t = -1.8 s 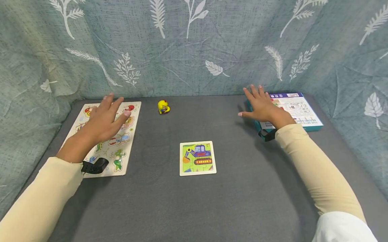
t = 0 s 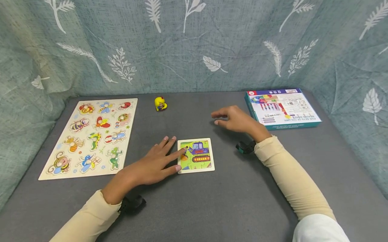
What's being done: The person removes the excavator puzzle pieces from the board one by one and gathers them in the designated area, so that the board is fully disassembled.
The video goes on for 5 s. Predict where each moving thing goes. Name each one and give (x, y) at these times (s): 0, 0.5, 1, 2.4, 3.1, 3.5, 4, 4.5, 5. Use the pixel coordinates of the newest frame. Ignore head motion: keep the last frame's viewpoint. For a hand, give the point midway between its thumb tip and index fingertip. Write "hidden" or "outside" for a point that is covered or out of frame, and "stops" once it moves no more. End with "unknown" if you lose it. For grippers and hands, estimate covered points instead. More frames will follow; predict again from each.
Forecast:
left hand: (176, 158) (182, 168) unknown
right hand: (205, 120) (197, 123) (189, 131) (177, 142) stops

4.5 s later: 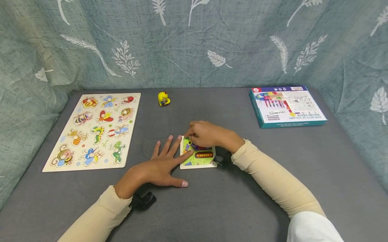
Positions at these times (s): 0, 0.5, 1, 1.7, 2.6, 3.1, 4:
green jigsaw piece with excavator arm joint: (188, 143) (188, 142) (188, 142) (189, 142) (194, 136) (204, 130) (217, 129)
right hand: (180, 136) (180, 138) (181, 140) (182, 138) (187, 130) (196, 125) (209, 125)

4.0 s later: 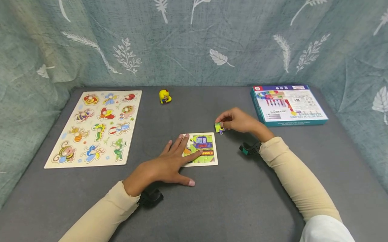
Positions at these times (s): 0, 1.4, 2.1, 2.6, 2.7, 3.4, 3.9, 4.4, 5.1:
left hand: (191, 165) (185, 166) stops
right hand: (210, 123) (208, 126) (195, 127) (188, 133) (187, 134) (184, 136) stops

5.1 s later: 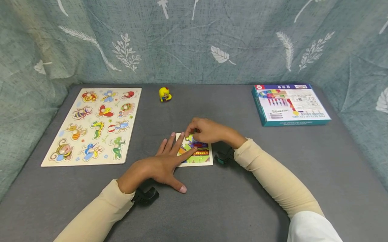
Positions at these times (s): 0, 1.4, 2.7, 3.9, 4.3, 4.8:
green and blue jigsaw piece with cab window: (193, 139) (194, 138) (204, 131) (228, 126) stops
right hand: (183, 137) (184, 136) (196, 126) (220, 123) stops

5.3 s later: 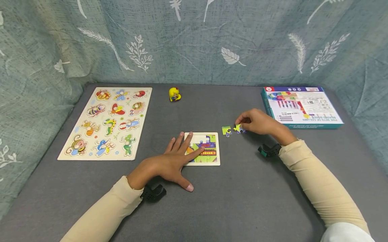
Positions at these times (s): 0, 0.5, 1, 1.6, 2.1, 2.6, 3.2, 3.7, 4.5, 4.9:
right hand: (230, 125) (230, 124) (229, 122) (228, 121) (222, 122) (215, 126) (209, 130) (206, 134) (199, 132) (198, 133)

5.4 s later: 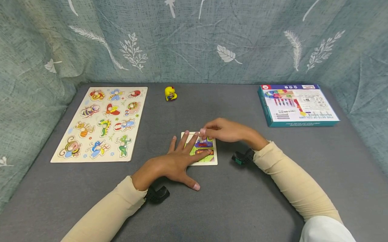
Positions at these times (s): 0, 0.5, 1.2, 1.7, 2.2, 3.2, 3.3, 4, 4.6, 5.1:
green and purple jigsaw piece with cab rear: (209, 139) (209, 140) (209, 139) (209, 138) (208, 138) (211, 134) (212, 132) (223, 132) (232, 131) (243, 128)
right hand: (194, 134) (193, 136) (197, 132) (197, 133) (196, 134) (200, 130) (201, 130) (211, 126) (222, 126) (232, 123)

